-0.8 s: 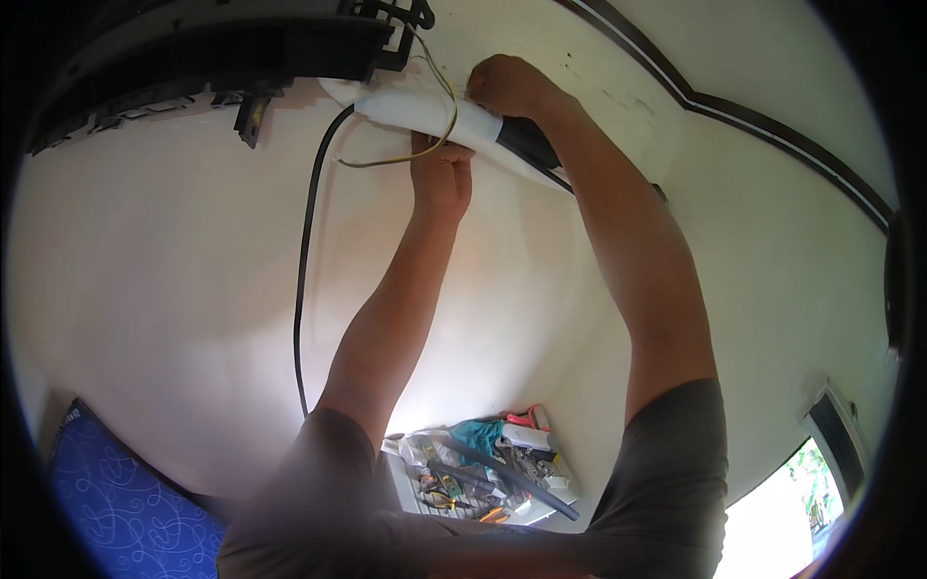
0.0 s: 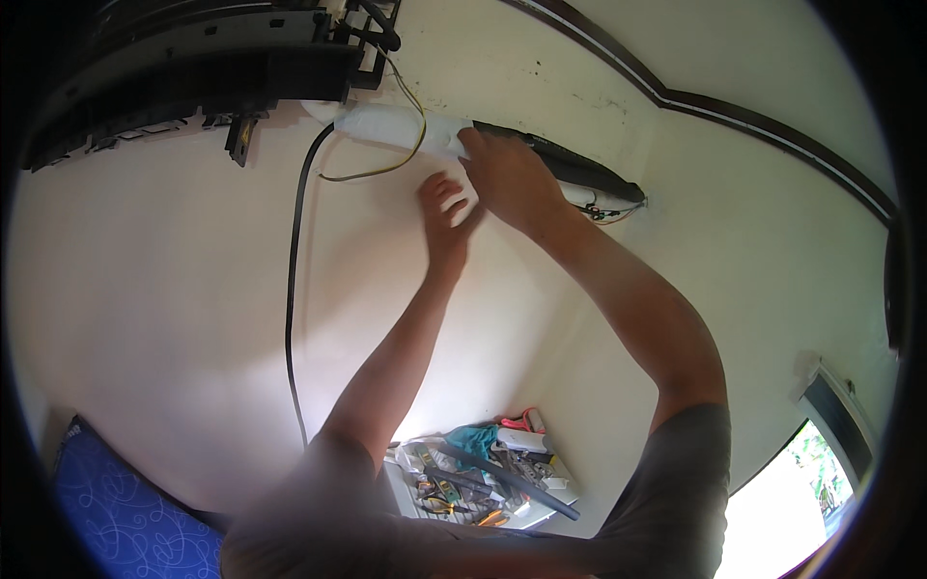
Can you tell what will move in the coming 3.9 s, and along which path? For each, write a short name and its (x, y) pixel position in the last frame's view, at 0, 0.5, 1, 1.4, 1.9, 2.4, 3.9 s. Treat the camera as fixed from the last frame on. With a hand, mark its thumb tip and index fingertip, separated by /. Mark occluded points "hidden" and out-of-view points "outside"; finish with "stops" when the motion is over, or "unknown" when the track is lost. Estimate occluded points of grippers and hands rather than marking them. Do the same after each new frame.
roll of white wrapping tape: (459, 146) (437, 199) (451, 181) (461, 168) (473, 154) (455, 196) (477, 184)
left hand: (475, 194)/(452, 173) (504, 123)/(500, 127) (481, 173)/(451, 126) (454, 153)/(437, 127) (455, 179)/(466, 202) (530, 175)/(526, 143) (467, 163)/(471, 200)
right hand: (465, 173)/(470, 155) (470, 208)/(466, 192) (465, 114)/(461, 108) (473, 108)/(481, 113) (473, 179)/(481, 156) (479, 205)/(476, 193) (483, 193)/(487, 169)

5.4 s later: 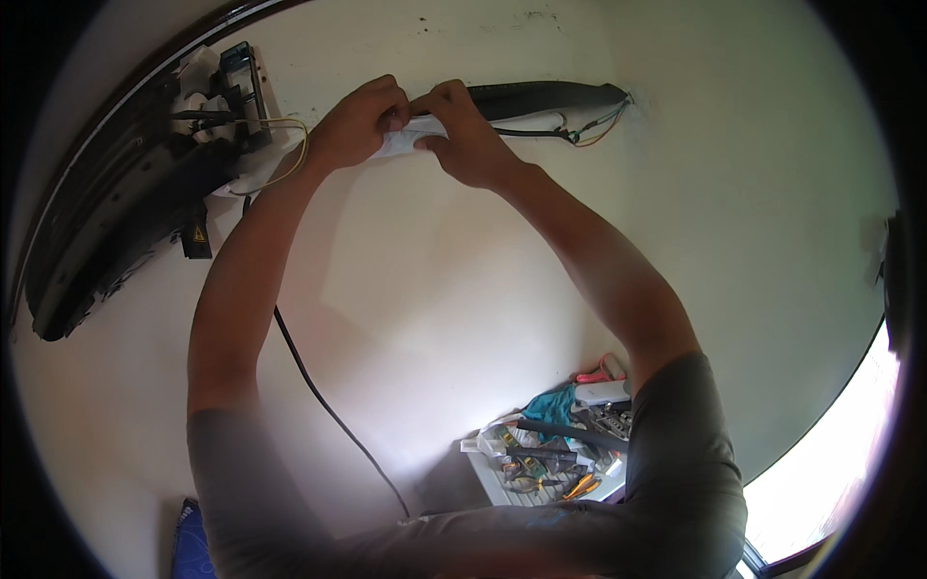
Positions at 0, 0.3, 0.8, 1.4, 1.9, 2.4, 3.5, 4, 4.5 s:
left hand: (394, 123)/(399, 119) (391, 121)/(400, 120) (400, 123)/(407, 120) (406, 375)/(405, 375) unknown
right hand: (428, 133)/(416, 117) (436, 124)/(422, 111) (447, 112)/(443, 102) (575, 280)/(564, 288) (507, 544)/(506, 546) (512, 537)/(515, 537) outside outside outside/(556, 573)

